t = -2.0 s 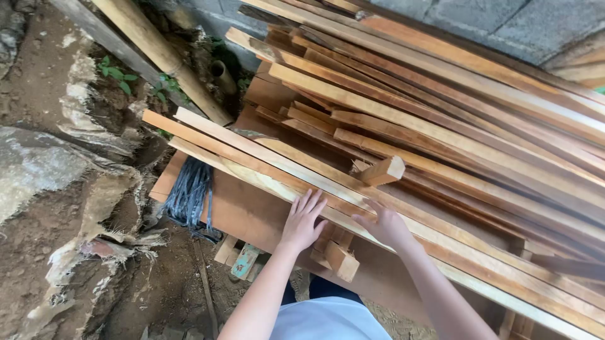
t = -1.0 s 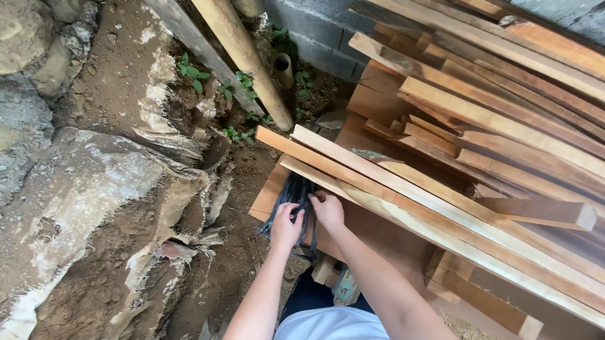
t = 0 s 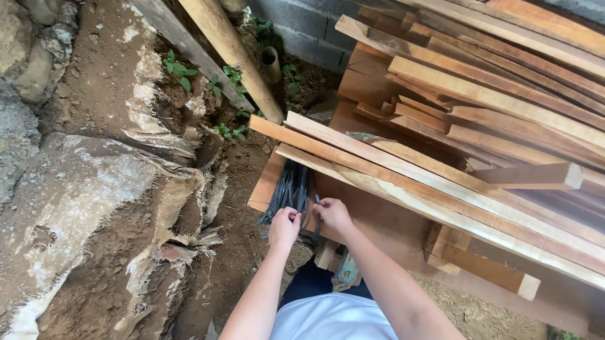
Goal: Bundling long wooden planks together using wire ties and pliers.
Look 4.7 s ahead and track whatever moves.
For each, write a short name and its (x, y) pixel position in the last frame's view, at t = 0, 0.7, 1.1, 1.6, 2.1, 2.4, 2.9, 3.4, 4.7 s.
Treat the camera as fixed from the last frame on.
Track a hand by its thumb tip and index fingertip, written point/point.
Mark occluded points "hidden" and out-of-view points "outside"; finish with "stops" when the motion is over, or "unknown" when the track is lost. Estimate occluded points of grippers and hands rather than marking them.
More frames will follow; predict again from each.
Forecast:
black plastic tie strip: (318, 223) (332, 240) (345, 240) (475, 213) (472, 216) (468, 229) (453, 237) (446, 215) (462, 165)
left hand: (299, 217)/(296, 217) (313, 214)/(308, 217) (345, 247)/(346, 248) (373, 226)/(375, 225) (373, 210)/(387, 204) (382, 207)/(397, 199) (399, 222)/(406, 215) (401, 231)/(405, 225) (478, 175)/(479, 178)
right hand: (314, 207)/(317, 208) (334, 237)/(333, 235) (335, 211)/(333, 211) (441, 160)/(435, 158) (425, 155)/(419, 163) (425, 149)/(425, 159) (450, 179)/(436, 168) (480, 207)/(477, 204) (461, 174)/(456, 169)

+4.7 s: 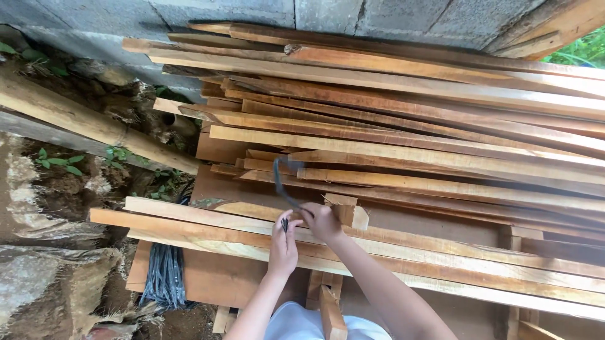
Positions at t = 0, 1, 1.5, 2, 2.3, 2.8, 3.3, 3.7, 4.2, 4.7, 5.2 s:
black plastic tie strip: (291, 210) (298, 238) (301, 235) (295, 230) (301, 248) (300, 233) (301, 229) (301, 229) (299, 232) stops
left hand: (291, 223)/(304, 221) (313, 198)/(305, 206) (295, 213)/(295, 211) (298, 237)/(297, 235) (299, 278)/(300, 274) (304, 223)/(303, 223) (304, 192)/(304, 195) (298, 221)/(301, 222) (298, 215)/(300, 217) stops
right hand: (303, 213)/(298, 210) (304, 219)/(303, 220) (306, 209)/(307, 218) (305, 212)/(300, 204) (306, 206)/(303, 203) (302, 210)/(300, 210) (305, 208)/(303, 213) (305, 202)/(303, 211) (305, 213)/(300, 211) (311, 219)/(306, 221) (303, 224)/(302, 211)

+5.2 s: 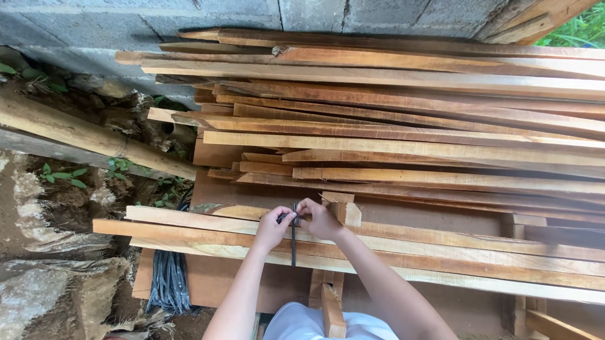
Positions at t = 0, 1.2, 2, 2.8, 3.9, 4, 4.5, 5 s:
black plastic tie strip: (293, 232) (295, 228) (298, 231) (297, 232) (298, 226) (299, 223) (300, 217) (301, 224)
left hand: (293, 216)/(294, 215) (293, 241)/(297, 249) (296, 242)/(301, 254) (291, 246)/(298, 264) (290, 217)/(286, 229) (297, 212)/(290, 226) (297, 221)/(305, 234) (301, 230)/(306, 245)
right hand: (299, 225)/(297, 211) (297, 200)/(296, 211) (295, 206)/(297, 212) (297, 198)/(299, 207) (300, 201)/(297, 211) (298, 200)/(299, 208) (298, 192)/(295, 201) (296, 193)/(297, 204)

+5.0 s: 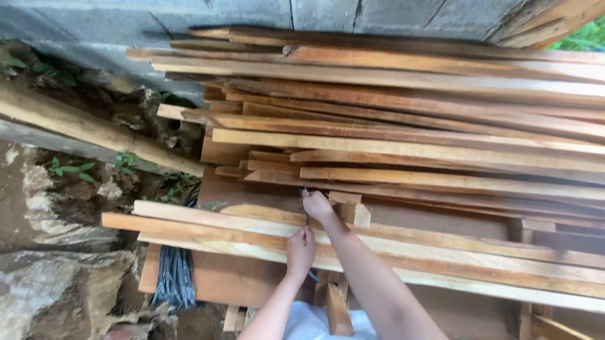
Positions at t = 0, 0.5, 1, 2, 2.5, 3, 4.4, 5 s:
left hand: (308, 230)/(312, 245) (307, 229)/(313, 242) (297, 229)/(303, 238) (296, 215)/(300, 214) (300, 208)/(300, 207) (301, 209)/(300, 208) (299, 202)/(302, 204) (305, 192)/(299, 203)
right hand: (302, 192)/(303, 203) (305, 207)/(303, 210) (305, 204)/(301, 204) (304, 201)/(302, 206) (304, 205)/(309, 199) (306, 209)/(305, 208) (312, 210)/(304, 205) (308, 203)/(306, 192)

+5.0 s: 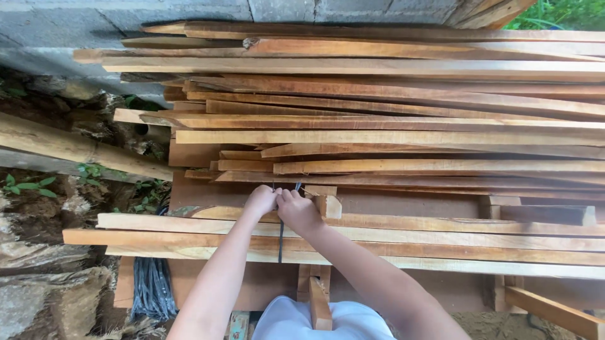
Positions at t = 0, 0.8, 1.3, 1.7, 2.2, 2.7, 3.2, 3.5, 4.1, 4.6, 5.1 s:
left hand: (281, 190)/(276, 202) (270, 177)/(267, 190) (271, 194)/(267, 193) (284, 203)/(281, 205) (286, 204)/(281, 207) (286, 201)/(285, 206) (285, 207)/(283, 209) (285, 206)/(284, 209) (283, 206)/(285, 206) (284, 201)/(285, 201) (281, 200)/(281, 199)
right hand: (283, 202)/(280, 191) (289, 229)/(293, 225) (282, 198)/(281, 200) (283, 189)/(278, 194) (281, 182)/(276, 187) (288, 176)/(283, 182) (283, 176)/(278, 183) (285, 175)/(279, 182) (286, 224)/(294, 215) (291, 224)/(295, 227) (282, 208)/(282, 211)

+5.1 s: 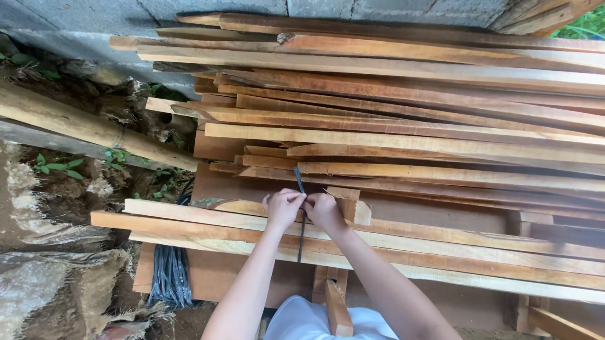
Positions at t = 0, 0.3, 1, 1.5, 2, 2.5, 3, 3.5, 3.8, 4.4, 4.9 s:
black plastic tie strip: (303, 219) (307, 213) (308, 218) (307, 217) (304, 202) stops
black plastic tie strip: hidden hidden hidden hidden hidden hidden hidden (183, 269) (191, 274) (233, 312) (367, 305)
left hand: (304, 196)/(304, 196) (303, 203)/(301, 202) (305, 203)/(305, 204) (303, 206)/(306, 204) (314, 247)/(305, 223) (306, 264)/(294, 236) (200, 294)/(205, 287) (156, 278)/(165, 266) (170, 280)/(165, 269) (175, 279)/(172, 267) (216, 294)/(216, 288)
right hand: (305, 205)/(304, 208) (308, 183)/(305, 191) (309, 181)/(302, 189) (304, 180)/(304, 183) (318, 259)/(324, 224) (313, 254)/(315, 223) (214, 289)/(221, 273) (179, 272)/(187, 265) (189, 276)/(194, 269) (236, 310)/(226, 310) (367, 316)/(361, 309)

